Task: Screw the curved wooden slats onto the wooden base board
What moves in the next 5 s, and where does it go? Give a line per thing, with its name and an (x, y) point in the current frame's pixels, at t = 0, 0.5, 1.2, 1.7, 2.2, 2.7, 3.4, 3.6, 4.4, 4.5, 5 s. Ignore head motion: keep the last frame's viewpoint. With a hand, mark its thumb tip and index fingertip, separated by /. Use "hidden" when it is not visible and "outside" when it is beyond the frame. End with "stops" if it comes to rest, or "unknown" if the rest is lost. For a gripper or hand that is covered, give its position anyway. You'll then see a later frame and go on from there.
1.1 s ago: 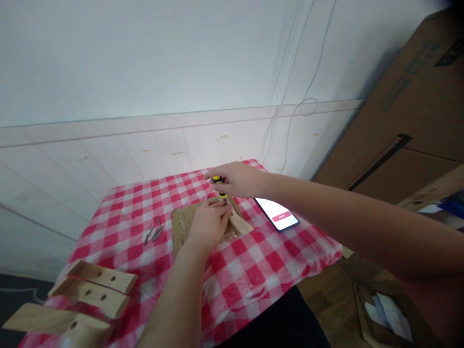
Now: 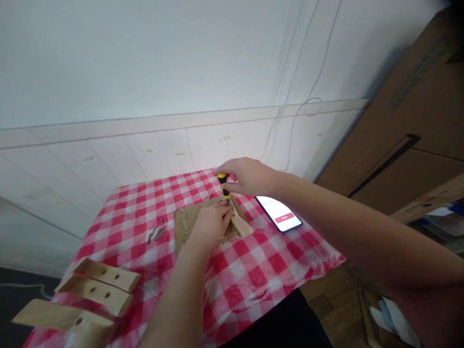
yellow and black screwdriver: (224, 186) (230, 185) (228, 188) (228, 194) (229, 189) (228, 191) (236, 184) (222, 186) (226, 188) (230, 184) (231, 181)
right hand: (224, 185)/(218, 179) (227, 177)/(229, 178) (224, 177)/(225, 176) (221, 188)/(227, 187) (221, 176)/(226, 177) (220, 180)/(227, 181) (225, 181)/(228, 177) (214, 178)/(221, 175) (223, 177)/(217, 174) (225, 176)/(219, 169) (232, 181)/(228, 167)

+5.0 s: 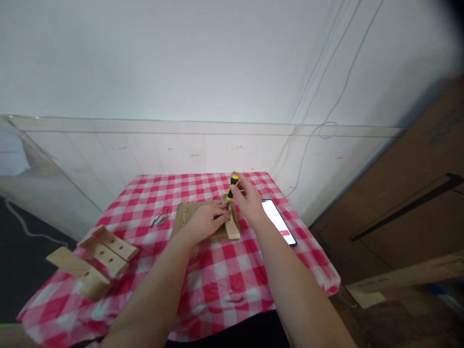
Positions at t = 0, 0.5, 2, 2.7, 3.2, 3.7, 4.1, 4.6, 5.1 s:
right hand: (233, 189)/(232, 176) (227, 193)/(225, 187) (227, 192)/(226, 194) (225, 195)/(231, 192) (229, 198)/(223, 192) (226, 195)/(228, 193) (224, 196)/(229, 193) (225, 195)/(233, 193) (224, 197)/(229, 195)

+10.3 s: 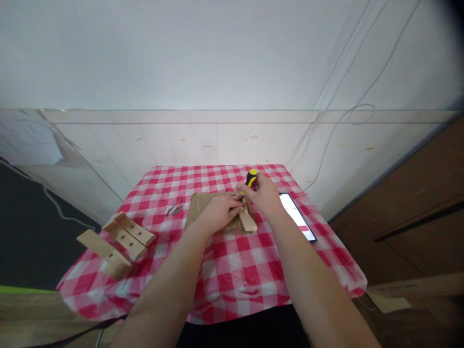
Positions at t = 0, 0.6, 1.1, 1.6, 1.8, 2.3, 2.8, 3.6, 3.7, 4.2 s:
yellow and black screwdriver: (250, 180) (243, 179) (243, 179) (243, 179) (247, 180) (258, 175) (263, 184) (254, 187) (253, 188) (254, 181)
left hand: (243, 208)/(248, 209) (244, 208)/(247, 209) (244, 207)/(249, 208) (243, 208)/(248, 208) (244, 208)/(247, 209) (243, 208)/(248, 206) (237, 197)/(242, 195) (239, 205)/(243, 201) (239, 204)/(243, 202) (230, 190)/(234, 190)
right hand: (239, 184)/(249, 186) (240, 186)/(244, 187) (239, 185)/(241, 185) (240, 185)/(242, 185) (239, 185)/(248, 185) (250, 174)/(253, 179) (258, 176)/(258, 180) (248, 180)/(245, 184) (247, 180)/(244, 184) (248, 173)/(251, 182)

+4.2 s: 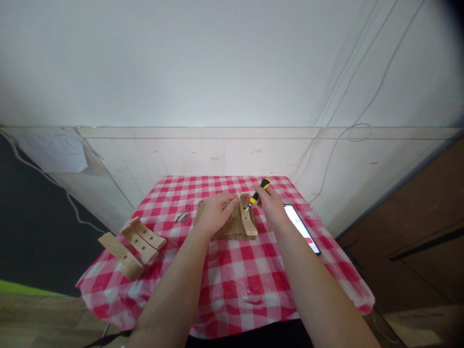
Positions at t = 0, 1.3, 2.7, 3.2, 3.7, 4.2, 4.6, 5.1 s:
yellow and black screwdriver: (258, 192) (247, 194) (235, 199) (228, 214) (226, 212) (223, 212) (250, 198) (263, 192)
small metal screw: hidden hidden hidden hidden hidden hidden (207, 189) (224, 198)
left hand: (236, 200)/(240, 200) (226, 196)/(228, 192) (208, 191)/(212, 193) (179, 192)/(186, 198) (187, 216)/(191, 213) (189, 210)/(191, 211) (207, 192)/(210, 192) (246, 210)/(247, 213)
right hand: (253, 185)/(255, 193) (244, 194)/(245, 191) (237, 204)/(236, 199) (231, 214)/(228, 206) (232, 214)/(228, 207) (232, 215)/(228, 207) (254, 189)/(252, 186) (269, 179)/(266, 178)

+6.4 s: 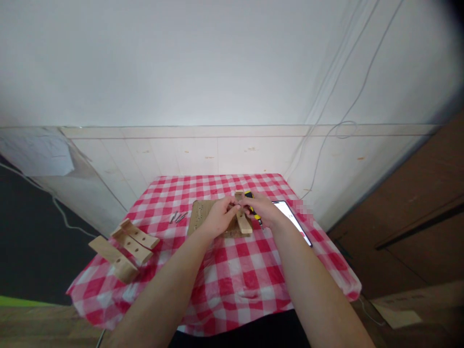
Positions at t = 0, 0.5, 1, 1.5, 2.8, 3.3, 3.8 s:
yellow and black screwdriver: (253, 209) (256, 210) (256, 211) (255, 210) (260, 215) (261, 203) (264, 192)
left hand: (240, 206)/(240, 209) (242, 211)/(241, 212) (241, 213)/(241, 214) stops
right hand: (239, 204)/(242, 204) (242, 208)/(244, 210) (241, 210)/(243, 211) (240, 211)/(245, 210) (248, 214)/(246, 217) (259, 180)/(256, 188) (262, 179)/(264, 176)

